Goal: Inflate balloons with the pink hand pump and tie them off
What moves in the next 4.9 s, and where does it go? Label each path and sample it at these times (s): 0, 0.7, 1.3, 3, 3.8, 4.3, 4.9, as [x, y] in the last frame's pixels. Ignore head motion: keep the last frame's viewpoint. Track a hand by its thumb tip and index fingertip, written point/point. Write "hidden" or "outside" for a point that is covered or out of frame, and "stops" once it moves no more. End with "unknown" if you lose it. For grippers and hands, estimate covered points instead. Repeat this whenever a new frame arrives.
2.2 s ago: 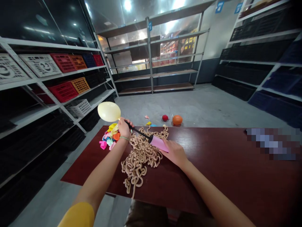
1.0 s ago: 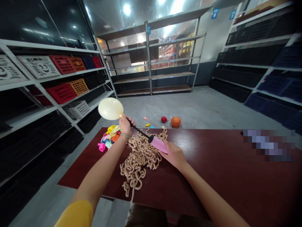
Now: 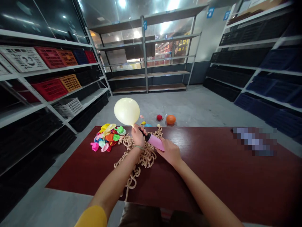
pale yellow balloon: [126, 112] [122, 110] [117, 116] [97, 120] [110, 119] [100, 116] [101, 112]
pink hand pump: [155, 141] [154, 142] [153, 144] [153, 141] [154, 141] [152, 141] [149, 146]
left hand: [137, 123]/[140, 128] [132, 121]/[134, 126] [130, 126]/[132, 129] [124, 119]/[126, 123] [129, 120]/[132, 124] [123, 123]/[127, 126] [120, 127]/[124, 131]

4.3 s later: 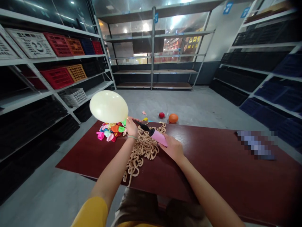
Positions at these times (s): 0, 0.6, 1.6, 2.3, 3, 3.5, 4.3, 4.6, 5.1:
pale yellow balloon: [109, 107] [111, 103] [141, 109] [150, 118] [158, 115] [159, 114] [157, 120] [151, 120] [150, 121]
left hand: [130, 116]/[134, 119] [127, 119]/[131, 123] [142, 129]/[141, 138] [145, 134]/[140, 142] [143, 129]/[143, 134] [142, 129]/[142, 129] [139, 133]/[139, 134] stops
right hand: [161, 143]/[163, 134] [158, 145]/[159, 135] [161, 143]/[160, 135] [148, 133]/[141, 132] [149, 128]/[144, 129] [149, 128]/[144, 128] [144, 160]/[142, 162] [146, 151]/[145, 152] [137, 104]/[140, 105]

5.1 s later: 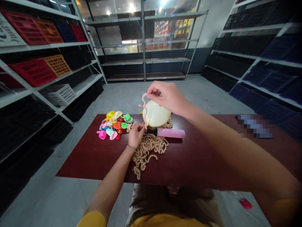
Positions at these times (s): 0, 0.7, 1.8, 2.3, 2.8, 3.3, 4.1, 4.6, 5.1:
pale yellow balloon: [157, 113] [157, 112] [164, 99] [166, 105] [168, 109] [169, 109] [170, 109] [167, 108] [167, 108]
short beige cord piece: [144, 106] [146, 122] [157, 114] [167, 110] [170, 114] [169, 112] [164, 116] stops
left hand: [146, 127]/[145, 128] [142, 126]/[142, 125] [151, 114]/[149, 116] [162, 117]/[163, 111] [170, 120]/[168, 122] [166, 118]/[165, 123] [162, 112]/[164, 121] [164, 112]/[163, 118] [165, 113]/[162, 114]
right hand: [147, 95]/[149, 96] [152, 120]/[152, 122] [165, 115]/[164, 115] [175, 106]/[172, 106] [176, 106]/[174, 108] [173, 109]/[173, 107] [169, 114]/[166, 113] [172, 109]/[170, 110] [172, 110]/[170, 112]

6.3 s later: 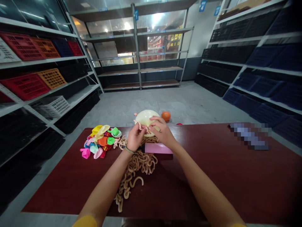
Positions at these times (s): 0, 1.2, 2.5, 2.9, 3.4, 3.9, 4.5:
pale yellow balloon: [148, 121] [148, 119] [153, 118] [147, 105] hidden hidden hidden
pink hand pump: [155, 148] [155, 148] [155, 148] [155, 148] [155, 148] [155, 148] [149, 148]
short beige cord piece: [143, 127] [147, 126] [138, 123] [151, 120] hidden hidden hidden
left hand: [146, 128]/[145, 129] [145, 127]/[142, 130] [144, 125]/[143, 127] [148, 129]/[147, 119] [129, 127]/[131, 125] [113, 144]/[113, 138] [110, 145]/[114, 141]
right hand: [150, 127]/[149, 128] [155, 125]/[152, 126] [155, 123]/[156, 116] [157, 123]/[154, 117] [149, 129]/[146, 126] [141, 147]/[138, 144] [151, 153]/[146, 143]

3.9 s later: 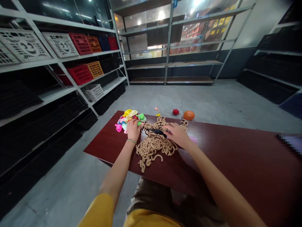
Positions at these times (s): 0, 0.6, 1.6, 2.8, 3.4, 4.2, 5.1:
pink hand pump: [166, 133] [171, 134] [176, 131] [175, 131] [174, 130] [173, 131] [177, 130]
green balloon: hidden hidden [144, 117] [145, 117] [144, 118] hidden [154, 111]
left hand: [141, 125]/[141, 121] [138, 125]/[141, 124] [141, 118]/[145, 117] [151, 117]/[144, 114] [150, 116]/[145, 115] unknown
right hand: [165, 131]/[163, 129] [173, 139]/[170, 130] [183, 138]/[180, 129] [181, 138]/[180, 128] [180, 138]/[179, 129] [178, 138]/[178, 129] [177, 139]/[178, 127]

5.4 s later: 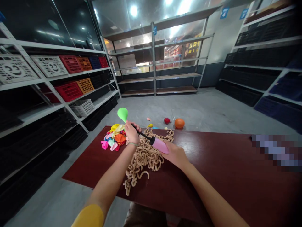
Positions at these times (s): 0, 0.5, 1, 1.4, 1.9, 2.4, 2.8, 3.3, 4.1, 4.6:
green balloon: [123, 114] [134, 121] [126, 116] [112, 108] [123, 118] [135, 114] [112, 108] [105, 107] [104, 107] [108, 98]
left hand: [128, 120]/[132, 124] [143, 126]/[146, 130] [136, 124]/[138, 128] [127, 117]/[127, 120] [137, 124]/[137, 129] [145, 125]/[147, 131] [130, 117]/[131, 122] [124, 115]/[125, 119] [127, 113]/[129, 119] [127, 112]/[128, 116]

